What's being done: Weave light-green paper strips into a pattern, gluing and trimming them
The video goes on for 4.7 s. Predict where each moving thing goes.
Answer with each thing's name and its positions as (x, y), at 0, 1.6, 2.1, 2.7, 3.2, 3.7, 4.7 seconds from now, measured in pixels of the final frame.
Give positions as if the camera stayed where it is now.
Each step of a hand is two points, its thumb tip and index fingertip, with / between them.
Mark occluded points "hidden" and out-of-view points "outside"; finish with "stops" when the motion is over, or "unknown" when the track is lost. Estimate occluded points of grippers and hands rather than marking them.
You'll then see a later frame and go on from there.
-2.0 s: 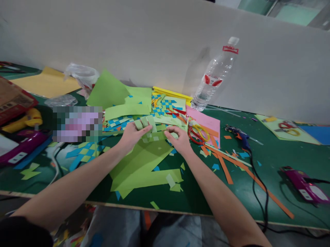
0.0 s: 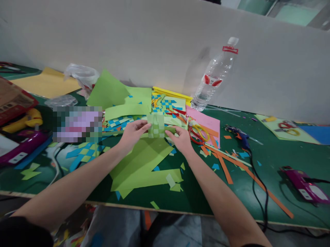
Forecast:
light-green woven paper mat: (156, 127) (156, 130) (155, 132) (154, 133) (152, 134) (152, 134) (151, 130)
left hand: (152, 125)/(151, 125) (156, 130)/(156, 130) (155, 130)/(144, 135) (157, 132)/(155, 129) (157, 130)/(155, 130) (156, 129)/(153, 128) (153, 127)/(152, 125)
right hand: (166, 131)/(166, 130) (166, 134)/(164, 132) (164, 134)/(162, 134) (164, 134)/(161, 133) (164, 135)/(161, 133) (159, 140)/(161, 136) (160, 139)/(161, 141)

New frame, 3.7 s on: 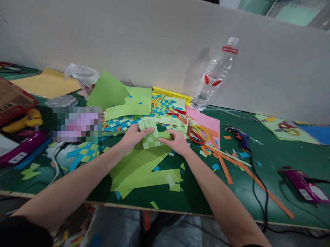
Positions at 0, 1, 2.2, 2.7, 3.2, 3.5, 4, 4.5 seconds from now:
light-green woven paper mat: (152, 134) (150, 131) (159, 121) (158, 121) (156, 122) (156, 122) (155, 124) (156, 126)
left hand: (155, 129)/(153, 128) (153, 127)/(152, 125) (156, 132)/(155, 128) (157, 134)/(155, 126) (156, 130)/(154, 126) (156, 132)/(154, 127) (158, 135)/(155, 133) (160, 139)/(158, 131)
right hand: (159, 140)/(161, 136) (160, 139)/(161, 141) (165, 132)/(165, 131) (164, 132)/(164, 131) (163, 133)/(164, 133) (164, 133)/(164, 134) (162, 135)/(163, 133) (160, 138)/(161, 139)

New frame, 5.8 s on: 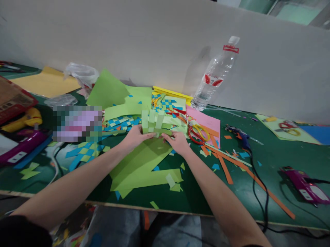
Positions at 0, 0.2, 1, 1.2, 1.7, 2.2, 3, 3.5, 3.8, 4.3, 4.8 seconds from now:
light-green woven paper mat: (154, 125) (153, 128) (150, 130) (151, 131) (150, 131) (152, 134) (152, 134) (154, 137) (157, 132) (158, 130) (159, 127)
left hand: (158, 136)/(155, 131) (157, 132)/(154, 126) (150, 123)/(150, 123) (152, 124)/(152, 125) (151, 124)/(150, 124) (156, 129)/(154, 131) (155, 128)/(153, 129) (158, 136)/(157, 136) (156, 131)/(155, 126) (157, 132)/(156, 126) (157, 134)/(155, 135)
right hand: (161, 134)/(161, 141) (160, 136)/(160, 142) (159, 138)/(159, 141) (160, 136)/(161, 131) (164, 132)/(164, 135) (163, 133)/(164, 126) (165, 133)/(162, 131) (159, 138)/(159, 133) (163, 134)/(163, 134) (164, 133)/(164, 133) (165, 131)/(166, 129)

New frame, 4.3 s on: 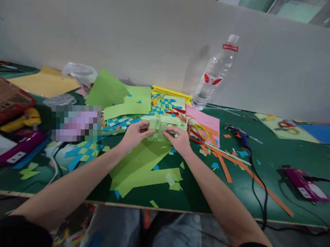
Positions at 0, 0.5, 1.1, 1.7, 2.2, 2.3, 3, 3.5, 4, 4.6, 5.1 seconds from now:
light-green woven paper mat: (157, 130) (158, 127) (158, 126) (157, 126) (159, 130) (159, 130) (159, 134) (159, 137) (162, 137) (160, 139) (159, 137)
left hand: (157, 131)/(155, 126) (157, 133)/(154, 134) (156, 131)/(154, 132) (156, 131)/(153, 132) (158, 137)/(155, 137) (158, 135)/(157, 132) (159, 136)/(157, 138) (159, 139)/(156, 142) (159, 137)/(147, 140) (158, 136)/(155, 140) (157, 134)/(159, 130)

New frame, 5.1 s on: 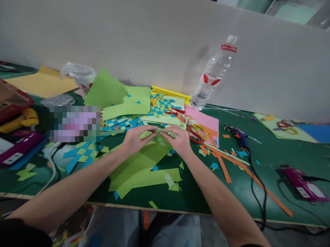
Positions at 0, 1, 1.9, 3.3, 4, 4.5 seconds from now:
light-green woven paper mat: (158, 137) (159, 137) (159, 128) (156, 134) (151, 131) (151, 134)
left hand: (156, 135)/(158, 130) (157, 136)/(158, 131) (153, 130)/(148, 132) (159, 138)/(157, 136) (155, 129)/(153, 128) (155, 130)/(153, 130)
right hand: (161, 133)/(160, 132) (162, 132)/(161, 132) (167, 127)/(169, 126) (163, 132)/(163, 132) stops

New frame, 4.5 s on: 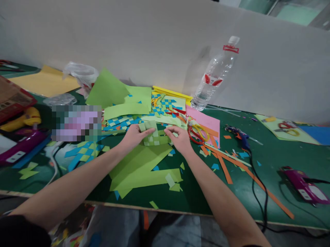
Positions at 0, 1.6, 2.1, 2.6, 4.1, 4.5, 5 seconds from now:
light-green woven paper mat: (153, 134) (152, 134) (151, 132) (151, 131) (152, 130) (155, 127) (156, 124)
left hand: (156, 130)/(154, 130) (154, 127)/(150, 132) (151, 124)/(150, 128) (149, 122)/(149, 126) (147, 121)/(148, 122) (148, 121)/(150, 123) (151, 124)/(150, 126)
right hand: (165, 130)/(165, 132) (165, 132)/(163, 128) (162, 134)/(165, 139) (161, 135)/(163, 134) (156, 141)/(156, 139) (163, 131)/(166, 137) (165, 129)/(169, 135)

